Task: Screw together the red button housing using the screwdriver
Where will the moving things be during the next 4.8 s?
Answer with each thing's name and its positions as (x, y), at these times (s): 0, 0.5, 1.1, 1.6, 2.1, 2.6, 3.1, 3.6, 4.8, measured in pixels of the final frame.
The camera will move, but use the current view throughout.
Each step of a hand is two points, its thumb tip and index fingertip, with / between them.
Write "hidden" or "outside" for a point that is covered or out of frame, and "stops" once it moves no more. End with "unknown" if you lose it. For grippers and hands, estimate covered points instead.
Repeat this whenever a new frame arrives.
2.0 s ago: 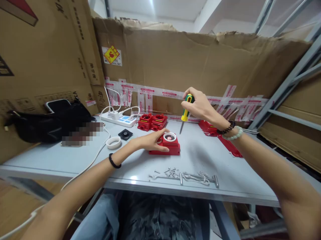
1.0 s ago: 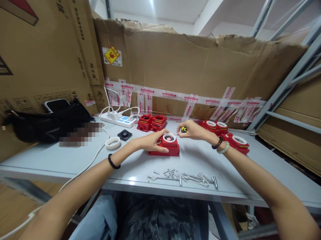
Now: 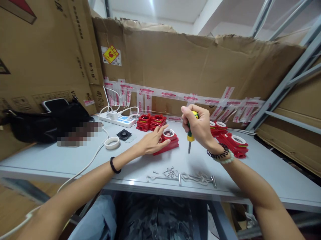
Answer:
green and yellow screwdriver: (191, 133) (183, 128) (182, 131) (179, 129) stops
red housing base: (167, 147) (167, 152) stops
left hand: (170, 141)/(169, 126) (171, 143)/(164, 141) (168, 148)/(171, 124) (171, 153)/(177, 129) stops
right hand: (183, 106)/(188, 120) (185, 101)/(186, 114) (187, 107)/(186, 118) (172, 116)/(181, 120) (173, 122)/(180, 121) (176, 126)/(173, 119) (178, 128)/(173, 118) (174, 128)/(171, 116) (178, 125)/(173, 114)

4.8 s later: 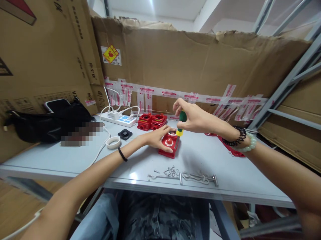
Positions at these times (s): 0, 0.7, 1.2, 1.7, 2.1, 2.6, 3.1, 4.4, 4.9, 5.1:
green and yellow screwdriver: (181, 127) (182, 128) (182, 128) (179, 130) (178, 143) (172, 161) (187, 124) (179, 126) stops
red housing base: (168, 153) (168, 153) (168, 153) (168, 153) (168, 153) (168, 153) (167, 149) (169, 146) stops
white plastic ring: (173, 132) (173, 132) (173, 132) (173, 132) (173, 132) (173, 132) (167, 129) stops
left hand: (171, 153)/(177, 130) (171, 153)/(177, 131) (172, 153)/(176, 130) (171, 153)/(176, 132) (170, 152)/(177, 131) (169, 152)/(176, 130) (171, 147)/(169, 127) (168, 145)/(170, 129) stops
right hand: (179, 123)/(174, 113) (179, 125)/(176, 111) (177, 128)/(174, 112) (176, 133)/(177, 135) (173, 146)/(178, 150) (170, 167)/(171, 169) (171, 121)/(176, 129) (176, 112)/(184, 117) (182, 125)/(178, 125) (178, 118)/(181, 118)

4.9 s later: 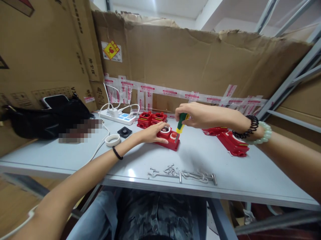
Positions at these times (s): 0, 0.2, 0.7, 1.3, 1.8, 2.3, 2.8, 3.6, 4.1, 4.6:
green and yellow screwdriver: (181, 125) (182, 126) (182, 124) (180, 123) (181, 124) (183, 125) (183, 125) (182, 124) (199, 144) (193, 154)
right hand: (183, 124)/(179, 124) (179, 117)/(182, 117) (178, 120)/(174, 112) (179, 123)/(176, 116) (178, 121)/(179, 116) (180, 122)/(178, 114) (180, 119)/(179, 107) (178, 119)/(178, 111) (175, 125)/(182, 130) (176, 141)/(179, 143)

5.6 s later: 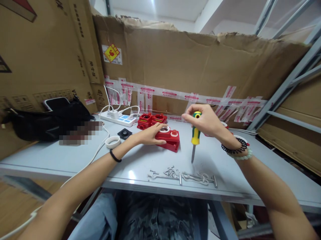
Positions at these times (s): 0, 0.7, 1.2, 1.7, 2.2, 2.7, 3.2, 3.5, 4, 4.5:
green and yellow screwdriver: (196, 135) (196, 142) (215, 139) (214, 140) (213, 141) (213, 143) (212, 145) (209, 148) (212, 155) (211, 161)
red housing cover with button: (169, 135) (170, 125) (195, 118) (194, 119) (192, 121) (192, 123) (189, 126) (185, 128) (190, 141) (190, 144)
white plastic ring: (165, 129) (163, 121) (190, 111) (189, 113) (186, 117) (185, 119) (181, 122) (177, 125) (180, 136) (179, 138)
black square plastic insert: hidden hidden (165, 132) (145, 120) (125, 134) (126, 131) stops
left hand: (165, 143)/(169, 127) (169, 136)/(170, 114) (167, 136)/(168, 132) (151, 123)/(150, 122) (127, 135)/(126, 130) (131, 126)/(130, 126) (148, 131)/(146, 128) (179, 131)/(181, 119) (179, 142)/(189, 136) (182, 152)/(186, 132)
right hand: (183, 116)/(187, 120) (179, 117)/(185, 129) (207, 113)/(211, 122) (205, 115)/(209, 124) (203, 116)/(208, 127) (202, 117)/(207, 128) (199, 119)/(204, 131) (194, 123)/(198, 137) (193, 128)/(187, 139) (189, 136)/(186, 147)

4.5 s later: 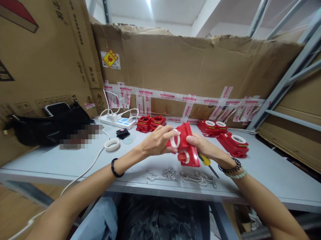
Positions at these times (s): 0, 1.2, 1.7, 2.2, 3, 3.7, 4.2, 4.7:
green and yellow screwdriver: (206, 161) (195, 136) (194, 137) (193, 136) stops
red housing cover with button: (186, 145) (184, 132) (183, 132) (181, 133) (176, 140) (179, 135) stops
white plastic ring: (175, 139) (176, 132) (176, 133) (174, 133) (167, 139) (124, 129) (113, 140) (112, 139)
left hand: (178, 153)/(181, 133) (176, 142)/(178, 124) (176, 147)/(178, 126) (174, 134)/(174, 126) (173, 127)/(174, 139) (134, 133)/(131, 127) (120, 145)/(119, 136) (120, 142)/(116, 139)
right hand: (184, 137)/(182, 147) (180, 145)/(183, 123) (179, 146)/(183, 123) (178, 145)/(182, 124) (177, 147)/(177, 127) (181, 145)/(181, 124) (181, 146)/(179, 126) (181, 146)/(179, 126)

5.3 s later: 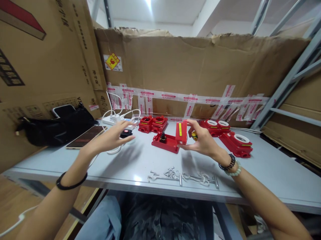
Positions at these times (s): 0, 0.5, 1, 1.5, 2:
green and yellow screwdriver: (194, 135) (194, 135) (200, 151) (201, 148) hidden
red housing cover with button: (182, 132) (176, 127) (174, 131) (174, 138) (169, 138)
left hand: (136, 138)/(138, 126) (171, 141)/(177, 117) (178, 143)/(172, 114) (169, 128)/(166, 126) (162, 130)/(158, 133)
right hand: (180, 146)/(183, 122) (179, 142)/(183, 119) (183, 127)/(182, 132) (179, 128)/(176, 126) (171, 149)/(172, 132)

